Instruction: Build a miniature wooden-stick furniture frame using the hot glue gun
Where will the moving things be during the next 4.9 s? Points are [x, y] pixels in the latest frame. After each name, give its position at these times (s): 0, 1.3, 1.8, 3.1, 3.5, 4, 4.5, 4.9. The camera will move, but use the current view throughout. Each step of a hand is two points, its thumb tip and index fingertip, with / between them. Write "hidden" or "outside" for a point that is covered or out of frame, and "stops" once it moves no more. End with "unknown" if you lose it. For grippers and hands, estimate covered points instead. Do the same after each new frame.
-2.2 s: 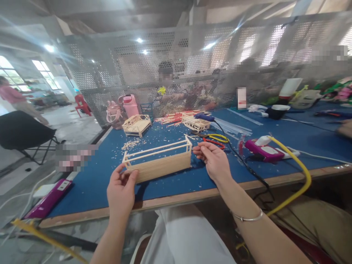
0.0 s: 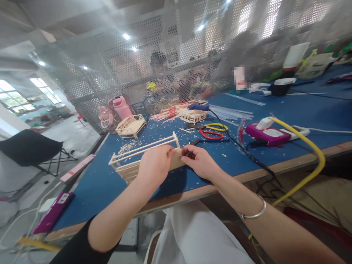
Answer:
long slatted wooden-stick furniture frame: [140, 161] [155, 166] [154, 166] [149, 162] [149, 162] [146, 167] [144, 169] [144, 169]
blue hot glue gun: [200, 107] [200, 107] [200, 107] hidden [177, 111] [140, 146] [141, 149] [142, 150]
left hand: [172, 149]/[174, 154] [125, 170]/[127, 169] [123, 172]/[130, 167] [124, 168]/[130, 163] [125, 172]/[129, 165] [126, 174]/[130, 165] stops

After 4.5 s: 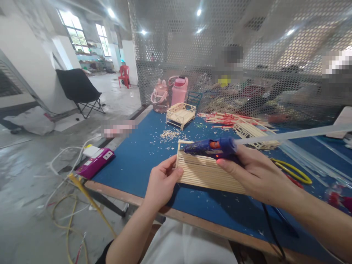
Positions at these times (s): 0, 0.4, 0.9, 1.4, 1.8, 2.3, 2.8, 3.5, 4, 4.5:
long slatted wooden-stick furniture frame: [209, 172] [209, 172] [211, 173] [200, 155] [200, 156] [198, 156] [198, 156] [199, 155] [245, 166] [230, 178]
blue hot glue gun: [216, 149] [218, 150] [225, 149] [273, 162] [310, 172] [304, 166] [303, 168] outside hidden outside
left hand: [187, 167]/[185, 154] [187, 168]/[185, 155] [185, 168]/[183, 156] [178, 163]/[172, 154] [182, 162]/[173, 155] [182, 162]/[171, 155] [183, 162]/[172, 155] [181, 159]/[167, 148] [205, 149]/[185, 135] [230, 165]/[218, 156]
right hand: [217, 158]/[205, 152] [218, 159]/[211, 160] [223, 160]/[214, 156] unknown

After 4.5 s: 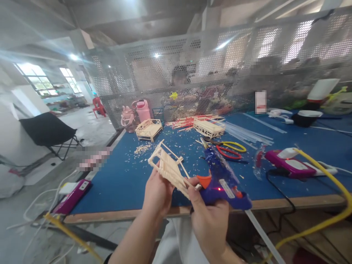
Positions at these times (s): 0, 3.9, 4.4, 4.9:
long slatted wooden-stick furniture frame: [171, 170] hidden [172, 178] [172, 179]
blue hot glue gun: [223, 183] [214, 165] [217, 167] [213, 168]
right hand: [189, 184]/[189, 181] [221, 179]/[219, 171] stops

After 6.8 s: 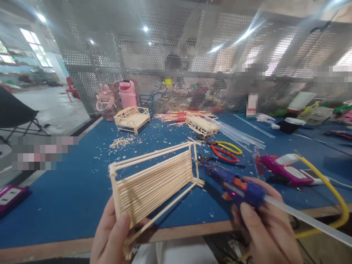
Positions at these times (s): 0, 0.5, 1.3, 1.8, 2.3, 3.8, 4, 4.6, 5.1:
long slatted wooden-stick furniture frame: [157, 189] [161, 181] [167, 168] [170, 153] [162, 152] [164, 153] [163, 156] [160, 158] [160, 163]
blue hot glue gun: [235, 185] [216, 108] [208, 119] stops
right hand: [241, 203]/[239, 183] [214, 113]/[219, 109] [160, 228]/[169, 190] [197, 161]/[194, 149] [186, 161]/[187, 149] [188, 157]/[188, 148] [186, 160]/[187, 152] [205, 144]/[204, 142] [143, 171]/[136, 161]

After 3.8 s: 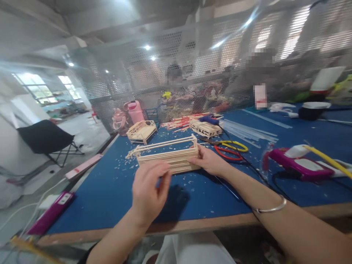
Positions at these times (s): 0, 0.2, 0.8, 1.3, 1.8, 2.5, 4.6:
long slatted wooden-stick furniture frame: [168, 159] [167, 161] [163, 164] [162, 169] [164, 168] [167, 173] [160, 169]
left hand: [165, 171]/[168, 167] [137, 177]/[131, 169] [140, 180]/[143, 175] [142, 185]/[144, 178] [142, 186]/[145, 178] [138, 184]/[141, 177] [130, 196]/[141, 204]
right hand: [186, 161]/[187, 153] [184, 163]/[186, 156] [196, 148]/[198, 146] [147, 176]/[143, 168] [152, 178]/[145, 168] [206, 128]/[202, 128] [194, 199]/[193, 206]

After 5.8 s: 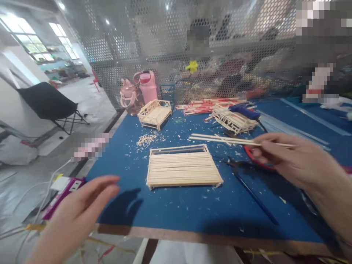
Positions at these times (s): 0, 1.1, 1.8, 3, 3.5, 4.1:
wooden chopsticks: [239, 142] [204, 141] [232, 116] [205, 143] [190, 148] [188, 146]
right hand: [262, 143]/[256, 146] [220, 146]/[219, 146] [243, 134]/[246, 141] [232, 150]/[230, 151] [218, 156]/[215, 157] [211, 157]/[209, 157]

